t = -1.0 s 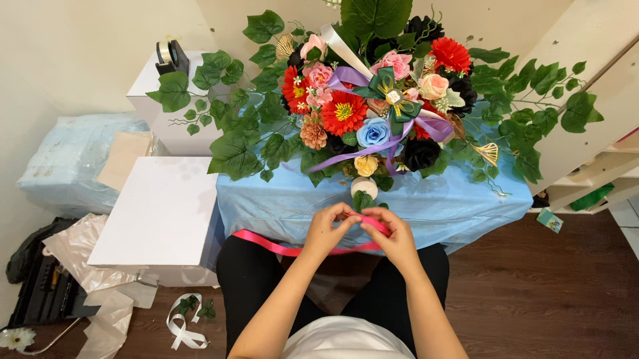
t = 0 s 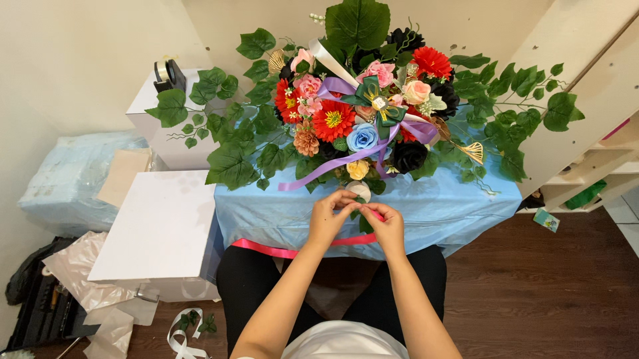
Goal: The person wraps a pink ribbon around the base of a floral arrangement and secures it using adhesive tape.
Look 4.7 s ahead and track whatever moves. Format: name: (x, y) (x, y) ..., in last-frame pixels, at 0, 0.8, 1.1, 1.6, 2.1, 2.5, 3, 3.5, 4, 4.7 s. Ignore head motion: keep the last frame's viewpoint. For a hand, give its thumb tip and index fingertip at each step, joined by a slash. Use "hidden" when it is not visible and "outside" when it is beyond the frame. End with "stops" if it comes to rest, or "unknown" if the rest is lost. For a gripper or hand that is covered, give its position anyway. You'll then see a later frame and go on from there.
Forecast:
pink satin ribbon: (290, 254) (291, 257) (295, 261) (298, 254) (302, 250) stops
left hand: (360, 204)/(356, 198) (353, 219)/(341, 212) (347, 206)/(340, 204) (354, 203)/(344, 195) (362, 206)/(351, 198) (363, 208)/(351, 198) (362, 208)/(350, 197) (365, 209)/(351, 198) (354, 205)/(349, 196) (357, 212)/(355, 217)
right hand: (358, 208)/(359, 205) (353, 224)/(352, 224) (367, 218)/(366, 218) (377, 204)/(379, 200) (366, 200)/(367, 200) (363, 201)/(363, 200) (363, 203)/(361, 200) (367, 202)/(368, 202) (366, 211)/(367, 208) (359, 218)/(358, 215)

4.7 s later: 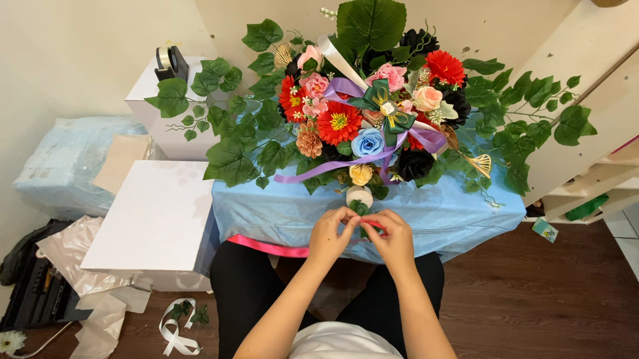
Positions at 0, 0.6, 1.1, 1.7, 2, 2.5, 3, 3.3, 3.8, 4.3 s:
pink satin ribbon: (298, 252) (289, 255) (323, 278) (333, 262) (327, 271) (327, 274) (299, 263) (300, 264) (328, 256) (328, 248)
left hand: (359, 219)/(357, 223) (362, 221)/(362, 223) (359, 221)/(360, 225) (360, 221)/(361, 223) (360, 224)/(363, 223) (358, 223)/(358, 226) (357, 223)/(346, 237) (358, 219)/(355, 231) (324, 198)/(339, 202) (344, 197)/(341, 186)
right hand: (360, 224)/(360, 221) (367, 221)/(363, 226) (366, 220)/(363, 236) (366, 221)/(363, 237) (366, 220)/(365, 245) (365, 228)/(359, 222) (360, 229)/(359, 231) (359, 229)/(358, 225) (369, 223)/(369, 223) (365, 215)/(365, 215)

